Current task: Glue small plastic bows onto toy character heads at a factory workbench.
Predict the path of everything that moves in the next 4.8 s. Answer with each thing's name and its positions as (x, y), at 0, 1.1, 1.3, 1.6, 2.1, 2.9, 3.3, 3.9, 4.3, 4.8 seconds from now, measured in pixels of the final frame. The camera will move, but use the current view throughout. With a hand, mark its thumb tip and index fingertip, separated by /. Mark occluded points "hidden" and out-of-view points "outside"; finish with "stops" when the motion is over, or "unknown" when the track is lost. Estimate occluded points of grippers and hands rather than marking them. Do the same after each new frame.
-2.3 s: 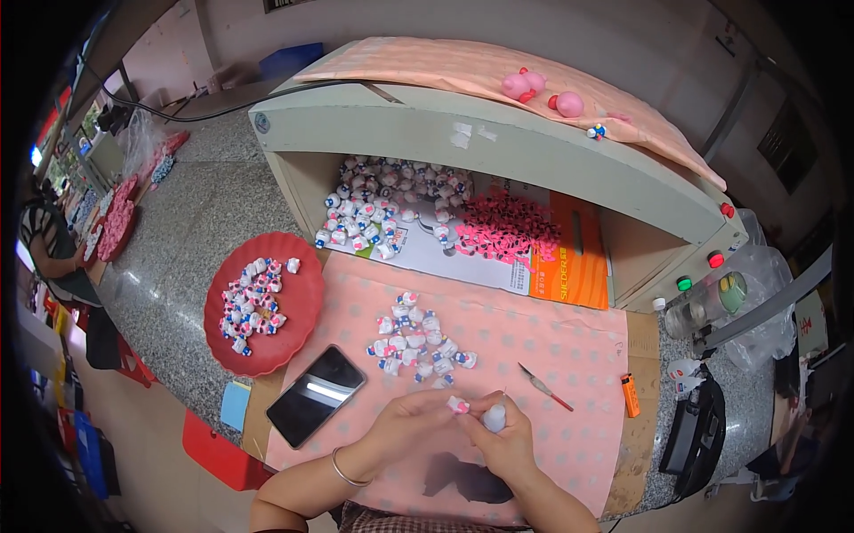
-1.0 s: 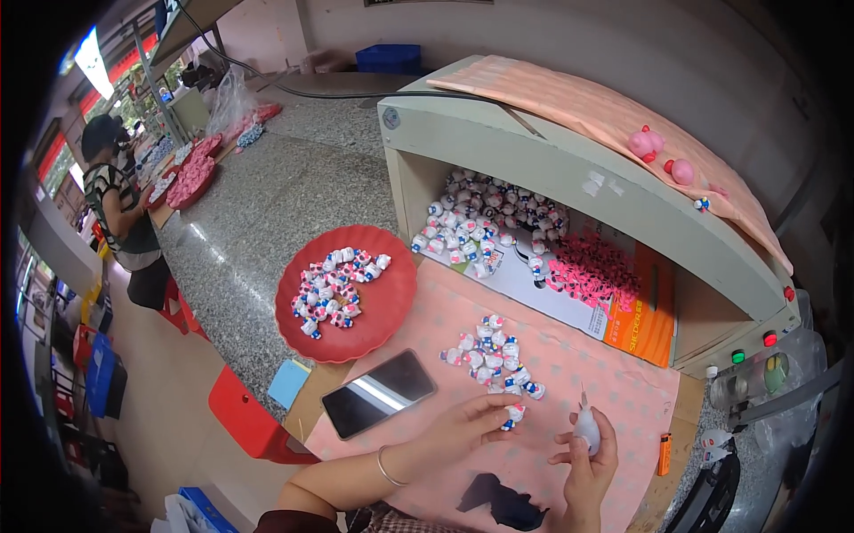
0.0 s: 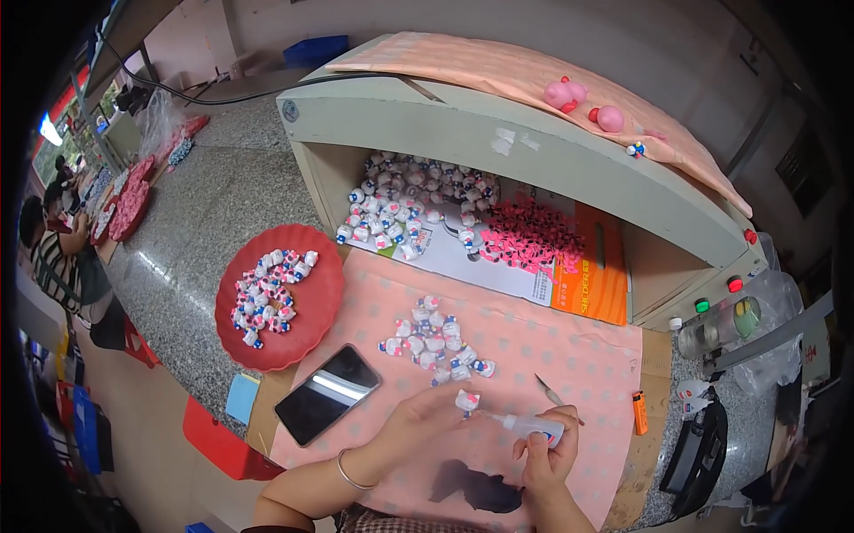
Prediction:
small white glue bottle: (534, 428) (536, 427) (534, 429) (529, 431) (531, 429) (531, 429) (529, 429) (545, 419) (592, 334) (551, 309)
right hand: (532, 434)/(541, 421) (532, 433)/(543, 421) (529, 435)/(540, 424) (526, 435)/(536, 425) (526, 435)/(535, 424) (525, 437)/(535, 425) (524, 434)/(533, 424) (546, 424)/(555, 413) (574, 334)/(576, 330) (562, 310)/(558, 302)

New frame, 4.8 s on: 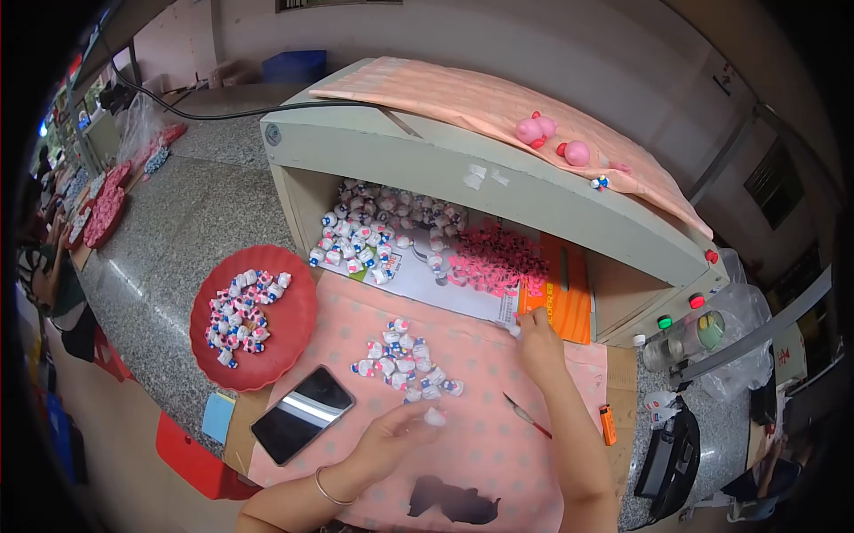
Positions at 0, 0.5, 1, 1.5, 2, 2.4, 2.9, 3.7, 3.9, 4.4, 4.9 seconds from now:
small white glue bottle: (516, 330) (509, 444) (488, 435) (481, 439) (479, 439) (476, 438) (474, 439) (506, 429) (513, 428) (510, 416) (526, 428)
white cat toy figure: (435, 417) (443, 427) (443, 432) (440, 426) (440, 424) (438, 425) (436, 424) (313, 341) (269, 340) stops
small pink plastic bow: hidden (468, 438) (453, 436) (446, 430) (447, 428) (445, 429) (444, 428) hidden hidden hidden hidden
left hand: (430, 435)/(434, 404) (436, 444)/(440, 419) (439, 448)/(445, 424) (434, 438)/(445, 415) (432, 434)/(441, 413) (432, 434)/(442, 416) (430, 433)/(443, 418) (307, 357)/(322, 337) (341, 368)/(348, 348) (435, 421)/(439, 411) (434, 422)/(443, 402)
right hand: (527, 331)/(524, 323) (478, 443)/(477, 437) (458, 439)/(465, 434) (449, 440)/(456, 429) (448, 435)/(455, 429) (446, 437)/(453, 430) (443, 438)/(451, 432) (479, 425)/(478, 422) (488, 421)/(488, 417) (492, 423)/(501, 403) (524, 437)/(528, 410)

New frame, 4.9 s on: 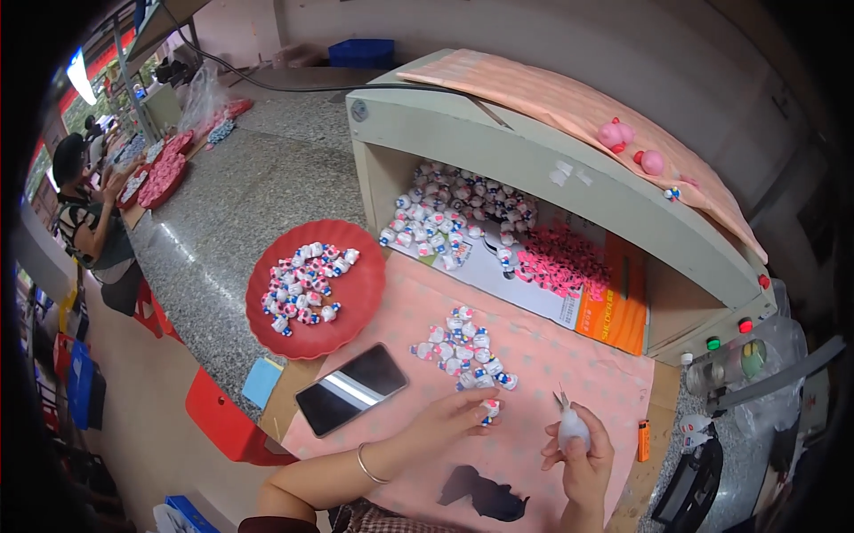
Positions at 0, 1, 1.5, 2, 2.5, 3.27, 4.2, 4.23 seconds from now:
small white glue bottle: (572, 429) (548, 442) (550, 444) (549, 444) (544, 444) (541, 444) (594, 411) (597, 409)
left hand: (484, 412)/(495, 393) (480, 425)/(489, 400) (480, 426)/(489, 400) (480, 425)/(487, 396) (482, 425)/(488, 396) (485, 431)/(492, 401) stops
right hand: (570, 438)/(577, 411) (544, 447)/(555, 437) (542, 449)/(554, 438) (543, 450)/(556, 438) (537, 451)/(550, 439) (535, 449)/(548, 439) (583, 414)/(594, 407) (585, 408)/(596, 400)

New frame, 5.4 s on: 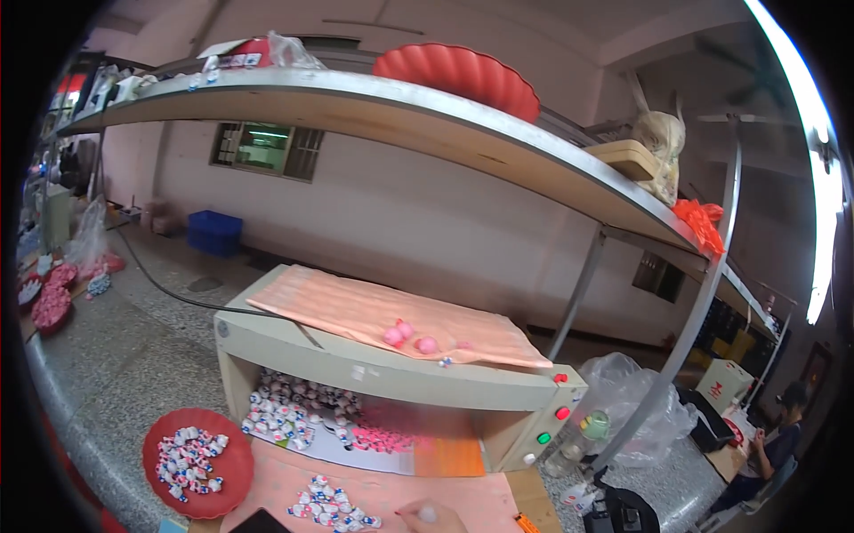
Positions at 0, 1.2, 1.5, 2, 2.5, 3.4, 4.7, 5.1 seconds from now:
small white glue bottle: (427, 513) outside outside outside outside outside outside outside
white cat toy figure: hidden outside outside outside outside (219, 482) stops
white cat toy figure: (299, 510) (299, 510) (299, 510) (299, 510) (299, 510) (302, 511) outside outside
small pink plastic bow: (398, 513) outside outside outside outside hidden hidden hidden
left hand: outside outside outside outside outside/(359, 532) (310, 519)/(305, 507) outside outside
right hand: (403, 519)/(403, 513) outside outside outside outside outside/(418, 524) outside outside

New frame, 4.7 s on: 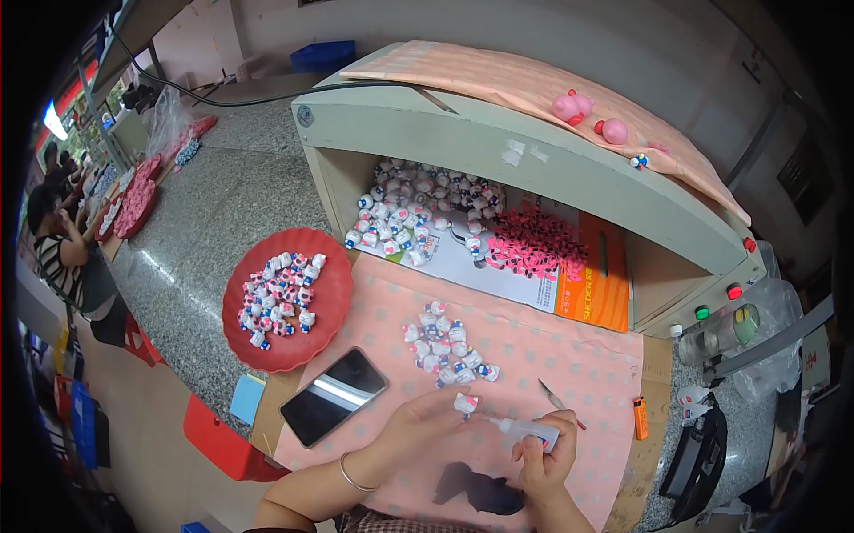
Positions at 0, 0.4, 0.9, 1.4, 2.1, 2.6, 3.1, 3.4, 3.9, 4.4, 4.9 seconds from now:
small white glue bottle: (530, 432) (531, 433) (532, 434) (529, 437) (528, 436) (528, 434) (524, 437) (530, 433) (577, 365) (528, 294) (547, 289)
right hand: (525, 439)/(536, 428) (527, 440)/(539, 429) (526, 440)/(538, 429) (523, 443)/(536, 430) (522, 443)/(535, 430) (522, 442)/(534, 429) (518, 442)/(533, 431) (524, 440)/(537, 430) (559, 368)/(570, 358) (538, 300)/(529, 277) (546, 292)/(548, 282)

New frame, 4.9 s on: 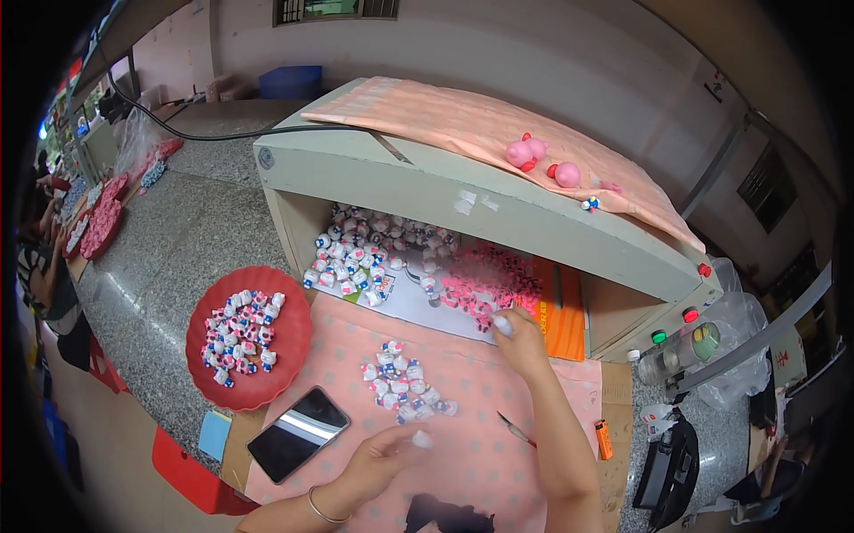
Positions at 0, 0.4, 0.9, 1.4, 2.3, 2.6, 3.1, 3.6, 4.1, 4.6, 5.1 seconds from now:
small white glue bottle: (502, 324) (511, 325) (515, 455) (483, 454) (471, 460) (470, 459) (500, 447) (498, 439) (507, 454) (500, 460) (496, 463)
white cat toy figure: (422, 440) (421, 440) (434, 450) (437, 451) (434, 448) (433, 448) (267, 356) hidden hidden hidden hidden
white cat toy figure: hidden hidden hidden hidden hidden hidden (389, 402) (389, 401) (436, 444) (428, 439) (429, 442)
small pink plastic bow: hidden hidden (476, 452) (446, 456) (440, 451) (439, 452) hidden hidden hidden hidden hidden
right hand: (501, 327)/(503, 317) (498, 335)/(498, 321) (486, 454)/(489, 452) (453, 460)/(459, 457) (441, 460)/(446, 449) (437, 462)/(442, 451) (482, 446)/(488, 429) (488, 444)/(500, 415) (511, 459)/(511, 445) (498, 465)/(507, 451) (495, 467)/(502, 456)

